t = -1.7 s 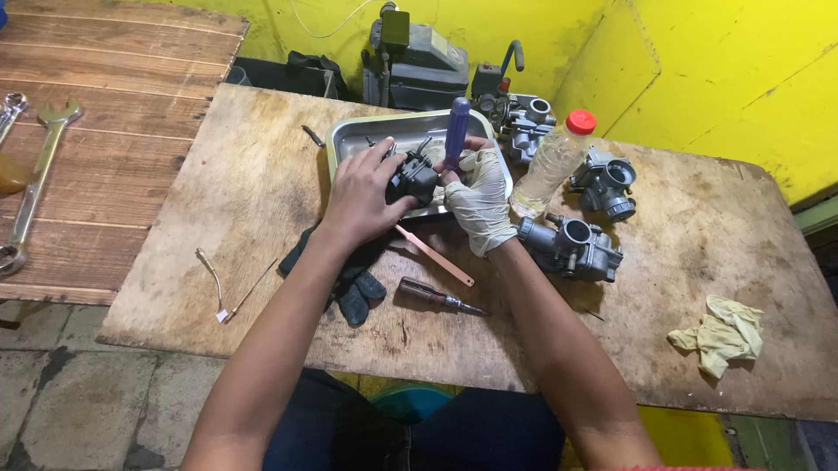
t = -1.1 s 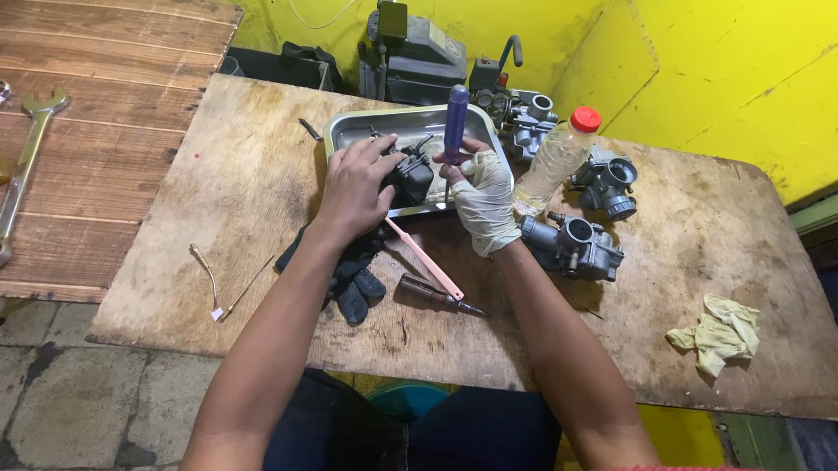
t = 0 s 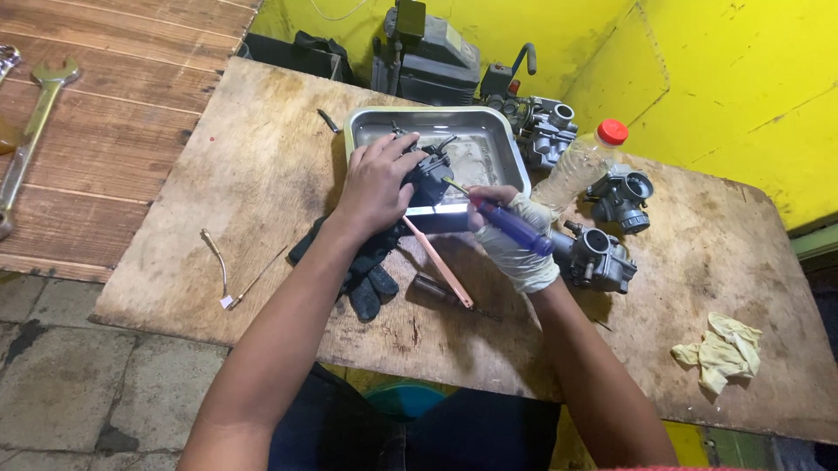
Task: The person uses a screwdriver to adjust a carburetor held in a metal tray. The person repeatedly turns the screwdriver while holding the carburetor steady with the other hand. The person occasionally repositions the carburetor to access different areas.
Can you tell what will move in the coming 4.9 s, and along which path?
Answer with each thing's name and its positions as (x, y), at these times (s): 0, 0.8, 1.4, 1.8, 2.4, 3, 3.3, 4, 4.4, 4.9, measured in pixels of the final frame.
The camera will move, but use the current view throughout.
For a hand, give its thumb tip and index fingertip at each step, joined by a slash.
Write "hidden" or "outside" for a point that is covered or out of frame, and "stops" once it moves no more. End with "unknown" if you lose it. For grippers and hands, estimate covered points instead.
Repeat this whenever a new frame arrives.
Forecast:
purple-handled screwdriver: (498, 217) (494, 220) (491, 221) (489, 223) (485, 221) (484, 216) (483, 216) (483, 213) (491, 208) (502, 160)
right hand: (456, 215)/(460, 190) (459, 221)/(465, 192) (457, 212)/(462, 190) (466, 216)/(468, 192) (458, 203)/(463, 190) (457, 197)/(463, 185) (457, 196)/(460, 183) (461, 192)/(464, 179) (466, 184)/(471, 172) (465, 145)/(476, 139)

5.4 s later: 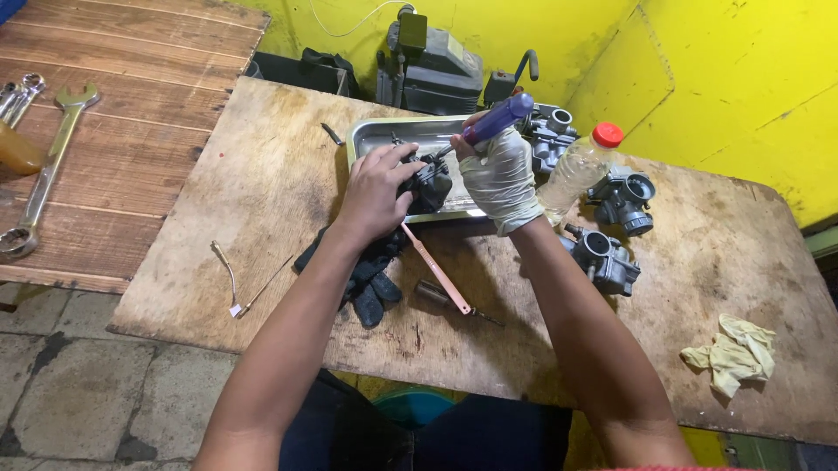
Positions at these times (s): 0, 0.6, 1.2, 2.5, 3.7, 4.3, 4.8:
purple-handled screwdriver: (486, 126) (477, 123) (480, 123) (474, 181) (493, 206) (482, 210) (486, 212)
right hand: (456, 137)/(464, 126) (450, 134)/(460, 122) (450, 134)/(460, 124) (457, 184)/(459, 174) (455, 199)/(449, 186) (446, 205)/(444, 190) (449, 203)/(449, 192)

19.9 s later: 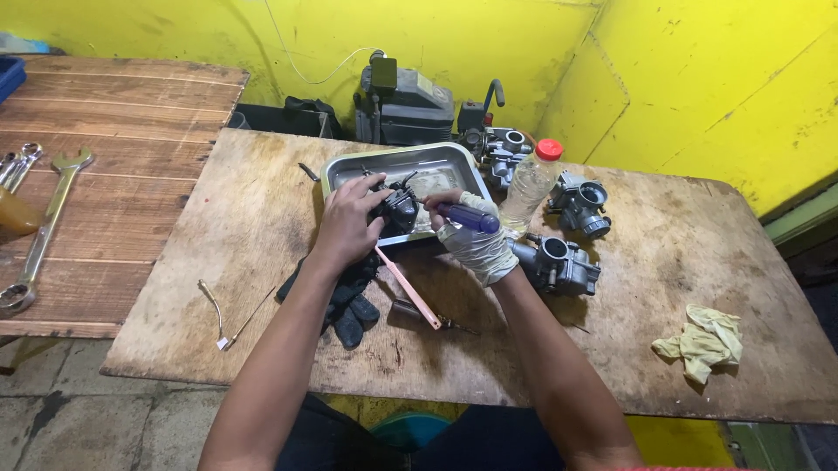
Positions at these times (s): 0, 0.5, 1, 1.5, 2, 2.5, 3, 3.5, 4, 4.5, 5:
purple-handled screwdriver: (460, 215) (465, 209) (469, 202) (474, 196) (474, 195) (478, 192) (474, 191) (466, 195) (444, 211) (478, 188) (479, 186)
right hand: (428, 211)/(424, 204) (431, 213)/(429, 204) (429, 203)/(427, 200) (427, 199)/(431, 197) (428, 199)/(432, 196) (430, 195)/(434, 194) (423, 194)/(431, 194) (416, 200)/(424, 198) (429, 214)/(431, 205) (427, 188)/(433, 191) (429, 187)/(435, 191)

